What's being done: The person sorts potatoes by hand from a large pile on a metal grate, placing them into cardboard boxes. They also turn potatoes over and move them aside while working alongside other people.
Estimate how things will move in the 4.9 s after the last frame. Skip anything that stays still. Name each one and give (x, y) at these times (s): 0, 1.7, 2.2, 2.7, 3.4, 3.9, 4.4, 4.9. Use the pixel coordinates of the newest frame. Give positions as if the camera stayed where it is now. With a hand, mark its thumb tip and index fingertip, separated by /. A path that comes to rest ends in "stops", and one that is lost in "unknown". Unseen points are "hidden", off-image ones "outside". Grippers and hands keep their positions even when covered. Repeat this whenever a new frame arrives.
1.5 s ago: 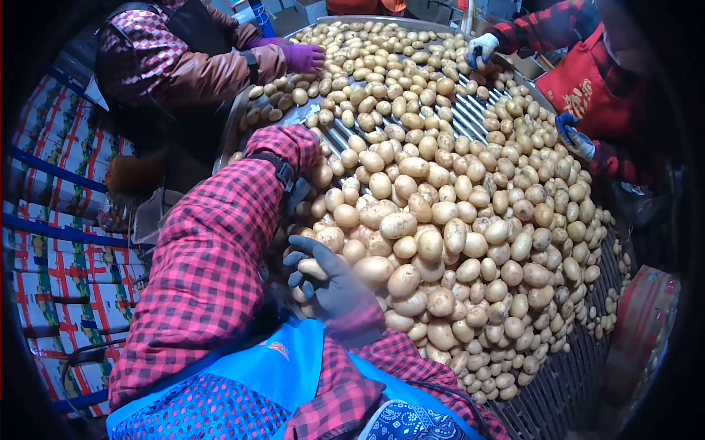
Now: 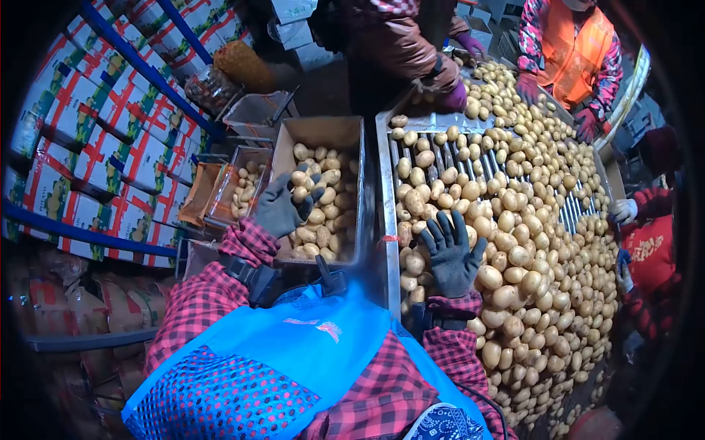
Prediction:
left hand: (285, 172)/(308, 168) (267, 153)/(270, 145) (417, 237)/(445, 205) (485, 251)/(509, 224) (480, 192)/(500, 183) (466, 221)/(473, 218) (479, 235)/(483, 232) (490, 211)/(490, 205)
right hand: (487, 240)/(456, 212) (473, 238)/(444, 216) (451, 258)/(450, 226) (486, 314)/(518, 298) (468, 243)/(463, 231) (481, 245)/(469, 229) (494, 248)/(484, 229) (492, 247)/(482, 225)

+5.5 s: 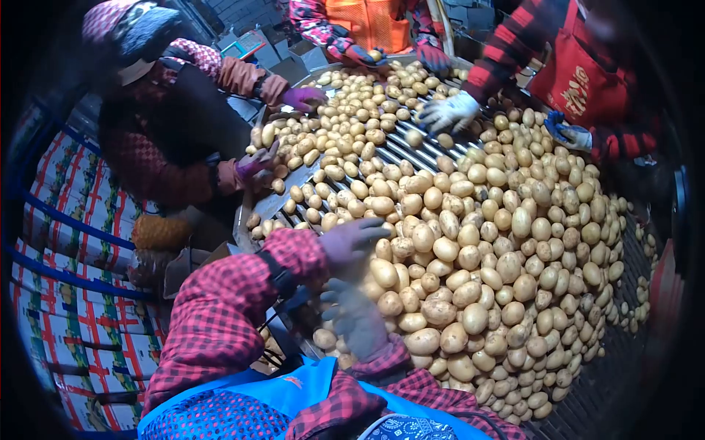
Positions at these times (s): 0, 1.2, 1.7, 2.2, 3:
left hand: (370, 249)/(388, 232) (303, 302)/(303, 277) (324, 246)/(326, 215) (309, 252)/(291, 224) (293, 234)/(289, 219)

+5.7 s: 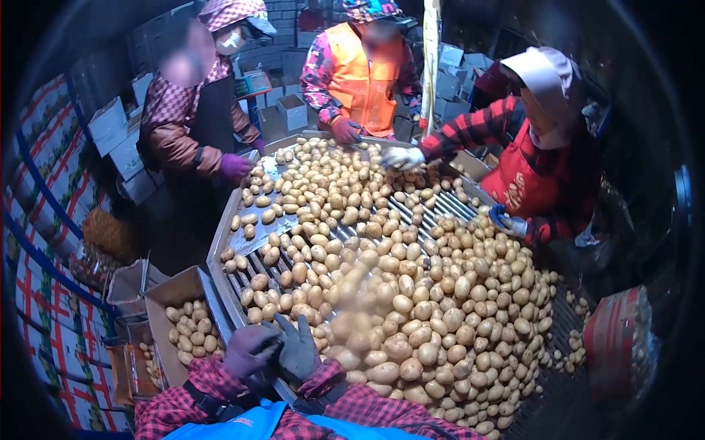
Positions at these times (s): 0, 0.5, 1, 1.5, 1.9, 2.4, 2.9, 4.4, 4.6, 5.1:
left hand: (274, 346)/(275, 333) (184, 326)/(191, 323) (125, 297)/(134, 295) (280, 323)/(289, 304) (316, 281)/(325, 259) (345, 255)/(355, 235) (375, 251)/(379, 228) (133, 344)/(116, 331) (136, 351)/(116, 335) (169, 280)/(151, 253)
right hand: (293, 329)/(272, 319) (288, 330)/(270, 321) (298, 321)/(271, 316) (298, 318)/(271, 318) (295, 317)/(270, 317) (297, 314)/(271, 314) (293, 316)/(270, 314) (293, 318)/(268, 318) stops

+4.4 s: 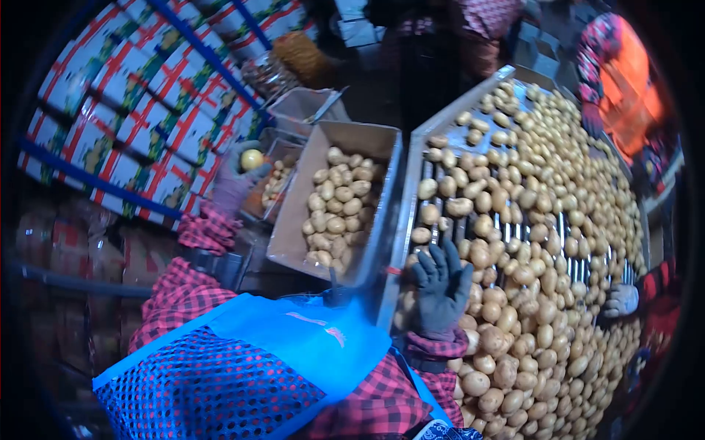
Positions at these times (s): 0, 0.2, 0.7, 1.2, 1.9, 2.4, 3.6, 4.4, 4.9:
left hand: (270, 165)/(259, 142) (268, 173)/(254, 146) (366, 126)/(360, 87) (481, 195)/(490, 173) (504, 168)/(504, 151) (437, 154)/(452, 130) (447, 253)/(477, 239) (496, 204)/(509, 192) (493, 217)/(495, 193)
right hand: (470, 267)/(447, 244) (469, 268)/(444, 245) (464, 269)/(447, 248) (465, 265)/(449, 245) (463, 264)/(442, 243) (460, 265)/(450, 244) (463, 267)/(444, 252) (451, 263)/(433, 249) (461, 264)/(442, 249)

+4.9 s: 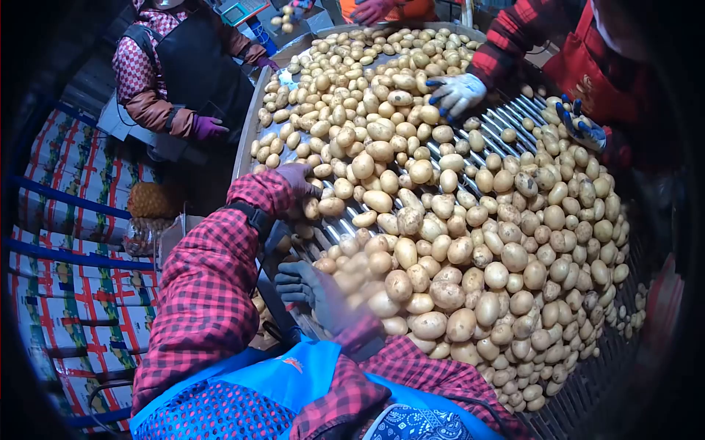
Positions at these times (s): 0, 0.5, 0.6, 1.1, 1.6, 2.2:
smooth pale yellow potato: (312, 208) (305, 286) (305, 289) (299, 279) (277, 277) (205, 281)
left hand: (320, 195)/(310, 176) (323, 204)/(327, 177) (352, 182)/(347, 151) (292, 216)/(302, 182) (299, 290)/(279, 253) (210, 295)/(200, 282)
right hand: (298, 267)/(282, 269) (310, 268)/(292, 260) (303, 272)/(290, 262) (299, 273)/(293, 252) (299, 270)/(277, 257) (315, 256)/(287, 254)

